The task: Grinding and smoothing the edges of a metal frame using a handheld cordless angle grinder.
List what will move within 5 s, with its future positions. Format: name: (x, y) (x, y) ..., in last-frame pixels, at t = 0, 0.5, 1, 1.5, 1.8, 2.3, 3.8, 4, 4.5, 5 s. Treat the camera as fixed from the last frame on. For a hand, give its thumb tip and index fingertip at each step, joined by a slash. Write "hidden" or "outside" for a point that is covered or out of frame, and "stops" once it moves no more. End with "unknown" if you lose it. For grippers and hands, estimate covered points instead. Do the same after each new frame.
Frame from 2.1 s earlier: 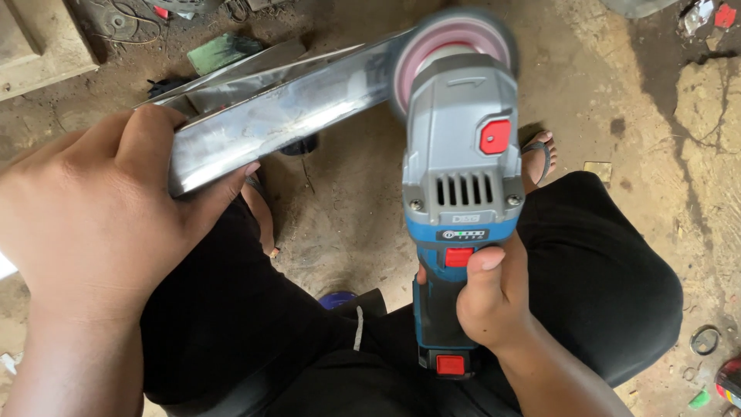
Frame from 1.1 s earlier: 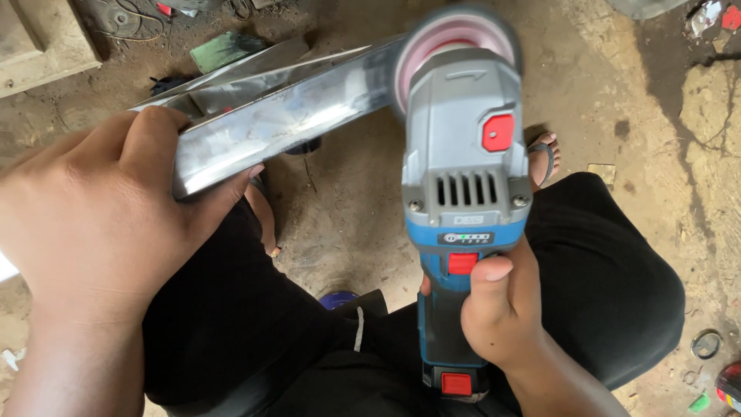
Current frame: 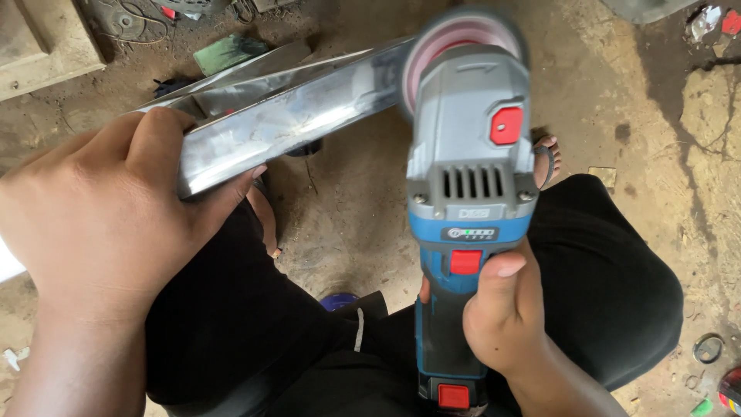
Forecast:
blue and grey cordless angle grinder: (469, 208) (484, 202) (443, 220) (524, 192) (513, 196) (488, 201) (513, 187) (522, 191) (500, 192) (497, 192)
right hand: (507, 261)/(433, 247) (520, 256)/(437, 271) (488, 277)/(419, 244) (571, 236)/(457, 253) (556, 244)/(449, 262) (528, 243)/(439, 267) (557, 226)/(453, 254) (566, 231)/(456, 251) (539, 231)/(447, 252) (537, 229)/(445, 251)

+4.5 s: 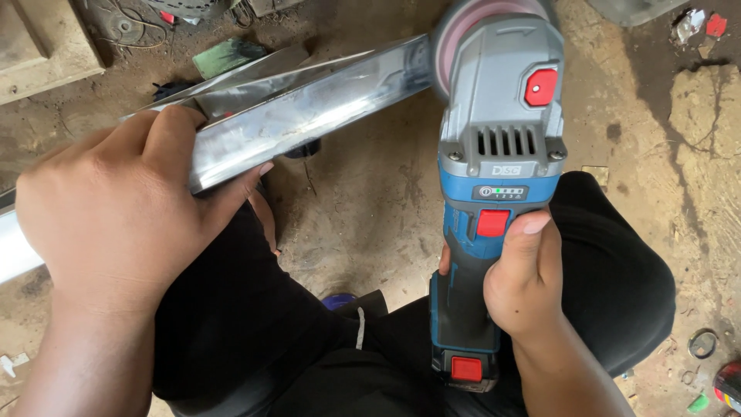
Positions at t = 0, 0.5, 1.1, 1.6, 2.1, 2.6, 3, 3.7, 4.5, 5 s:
blue and grey cordless angle grinder: (498, 181) (495, 181) (503, 176) (504, 180) (490, 182) (483, 183) (513, 170) (493, 174) (518, 162) (494, 169)
right hand: (536, 215)/(448, 242) (534, 212)/(446, 241) (548, 202)/(449, 246) (545, 212)/(452, 235) (528, 211)/(442, 245) (522, 214)/(438, 236) (559, 204)/(454, 230) (536, 203)/(445, 228) (568, 192)/(457, 221) (535, 199)/(443, 231)

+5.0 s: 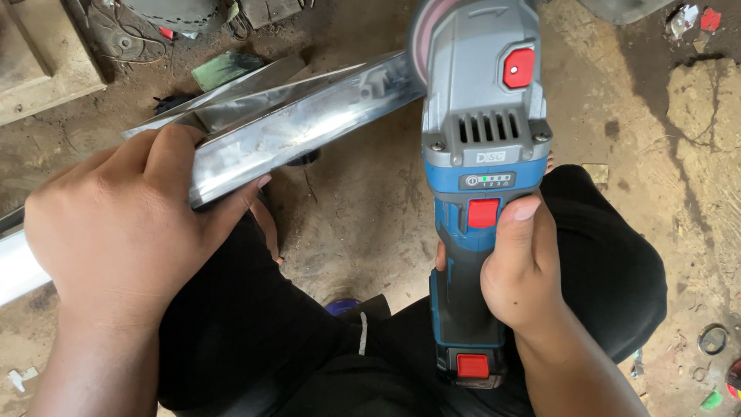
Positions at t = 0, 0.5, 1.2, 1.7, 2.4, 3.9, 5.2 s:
blue and grey cordless angle grinder: (485, 173) (490, 171) (508, 165) (485, 171) (487, 168) (519, 171) (496, 188)
right hand: (524, 201)/(439, 234) (529, 199)/(445, 231) (555, 191)/(453, 211) (529, 197)/(443, 233) (530, 193)/(445, 225) (566, 200)/(459, 228) (539, 218)/(448, 239)

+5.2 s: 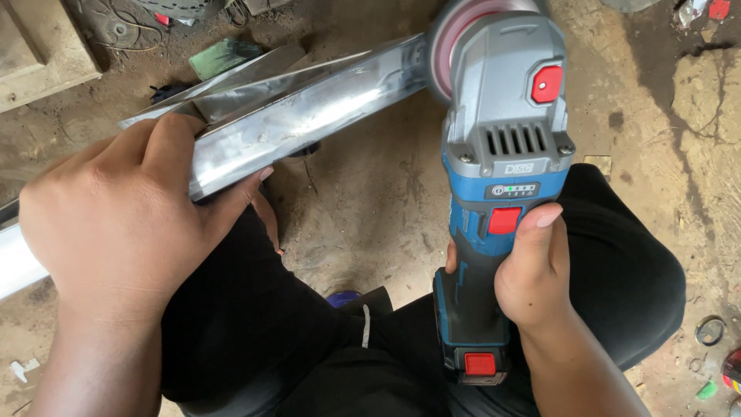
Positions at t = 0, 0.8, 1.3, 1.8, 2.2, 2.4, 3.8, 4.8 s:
right hand: (551, 211)/(454, 232) (551, 215)/(454, 231) (544, 215)/(453, 227) (568, 201)/(462, 220) (550, 217)/(452, 239) (544, 216)/(450, 237) (564, 216)/(462, 230) (540, 220)/(450, 240)

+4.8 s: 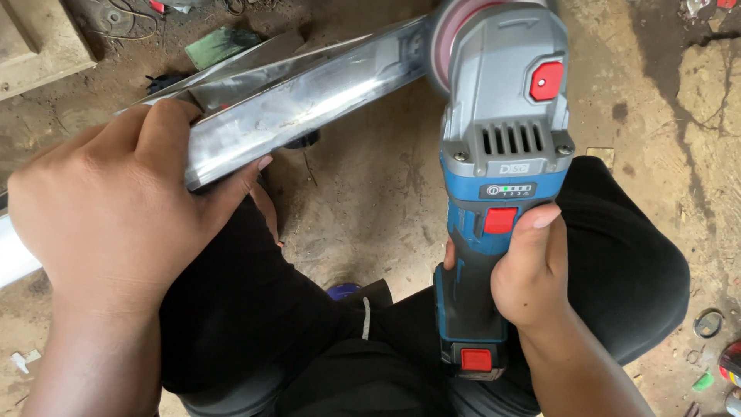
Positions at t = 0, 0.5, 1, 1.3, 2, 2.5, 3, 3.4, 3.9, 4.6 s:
blue and grey cordless angle grinder: (504, 180) (476, 188) (453, 197) (447, 198) (441, 194) (491, 175) (462, 192) (479, 186) (482, 185) (475, 192)
right hand: (546, 212)/(452, 233) (520, 227)/(439, 216) (498, 240)/(430, 217) (488, 244)/(422, 227) (476, 240)/(412, 239) (531, 216)/(439, 240) (499, 233)/(424, 263) (515, 224)/(429, 252) (520, 225)/(433, 242) (512, 231)/(427, 258)

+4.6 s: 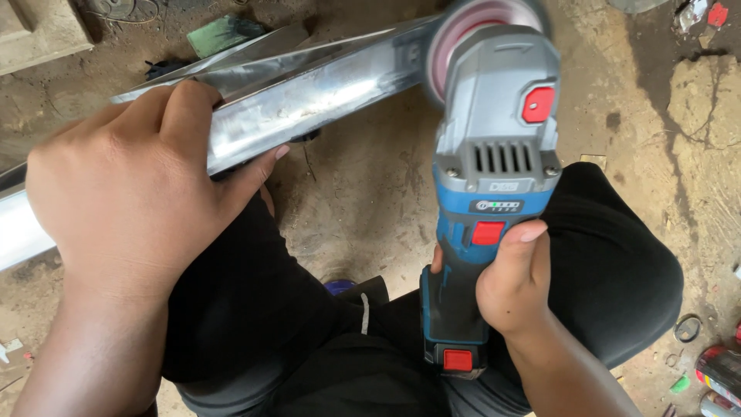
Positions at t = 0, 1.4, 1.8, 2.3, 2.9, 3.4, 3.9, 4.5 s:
blue and grey cordless angle grinder: (492, 189) (460, 203) (551, 166) (635, 195) (507, 222) (459, 212) (436, 216) (420, 217)
left hand: (278, 132)/(195, 121) (278, 134)/(197, 119) (280, 144)/(196, 122) (275, 144)/(196, 120) (279, 136)/(195, 119) (285, 139)/(191, 136) stops
right hand: (532, 226)/(439, 253) (503, 244)/(421, 254) (607, 194)/(498, 202) (671, 261)/(558, 189) (529, 296)/(440, 267) (490, 265)/(410, 246) (470, 267)/(396, 271) (455, 267)/(383, 270)

